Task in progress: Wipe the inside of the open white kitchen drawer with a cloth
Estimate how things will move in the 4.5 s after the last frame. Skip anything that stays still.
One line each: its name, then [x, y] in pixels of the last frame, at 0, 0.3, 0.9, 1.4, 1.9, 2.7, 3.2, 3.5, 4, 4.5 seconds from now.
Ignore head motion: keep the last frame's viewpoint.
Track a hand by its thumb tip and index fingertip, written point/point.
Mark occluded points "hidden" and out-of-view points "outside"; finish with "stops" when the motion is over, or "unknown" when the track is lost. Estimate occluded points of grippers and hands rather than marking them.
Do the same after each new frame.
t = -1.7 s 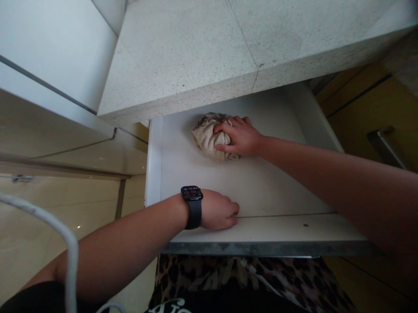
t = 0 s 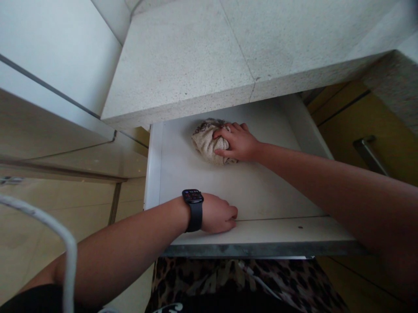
beige patterned cloth: [213, 141] [213, 141] [212, 140] [212, 141] [212, 140] [213, 140] [212, 141] [212, 141] [214, 142] [246, 166]
left hand: [238, 225]/[232, 223] [237, 224]/[231, 224] [238, 223]/[230, 223] [237, 223]/[230, 220] [237, 224]/[229, 221] [237, 223]/[229, 223] [236, 224]/[230, 221] [237, 223]/[232, 223] [241, 226]/[236, 224] [244, 216]/[236, 210]
right hand: [216, 153]/[216, 136] [217, 153]/[216, 136] [216, 153]/[216, 136] [216, 154]/[215, 137] [216, 154]/[215, 138] [216, 154]/[215, 137] [216, 153]/[217, 136] [216, 153]/[217, 135] [217, 154]/[221, 134] [238, 172]/[242, 154]

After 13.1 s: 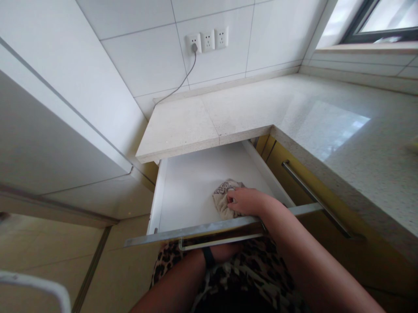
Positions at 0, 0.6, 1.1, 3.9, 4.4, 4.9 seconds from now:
left hand: [249, 244]/[255, 230] [249, 241]/[256, 233] [247, 242]/[253, 232] [244, 245]/[245, 237] [245, 245]/[246, 235] [243, 245]/[244, 239]
right hand: [230, 204]/[236, 198] [229, 204]/[236, 199] [229, 205]/[235, 199] [229, 205]/[229, 203] [230, 206]/[229, 203] [230, 205]/[232, 200]

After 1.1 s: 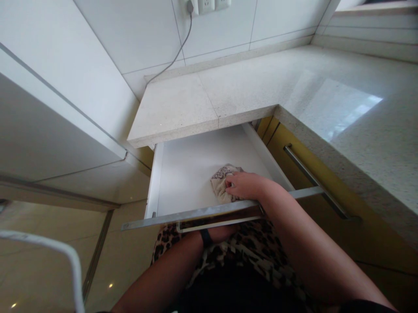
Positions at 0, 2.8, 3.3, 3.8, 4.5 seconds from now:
left hand: [244, 223]/[251, 214] [241, 226]/[243, 219] [242, 226]/[243, 217] [240, 226]/[241, 220] [243, 226]/[244, 215]

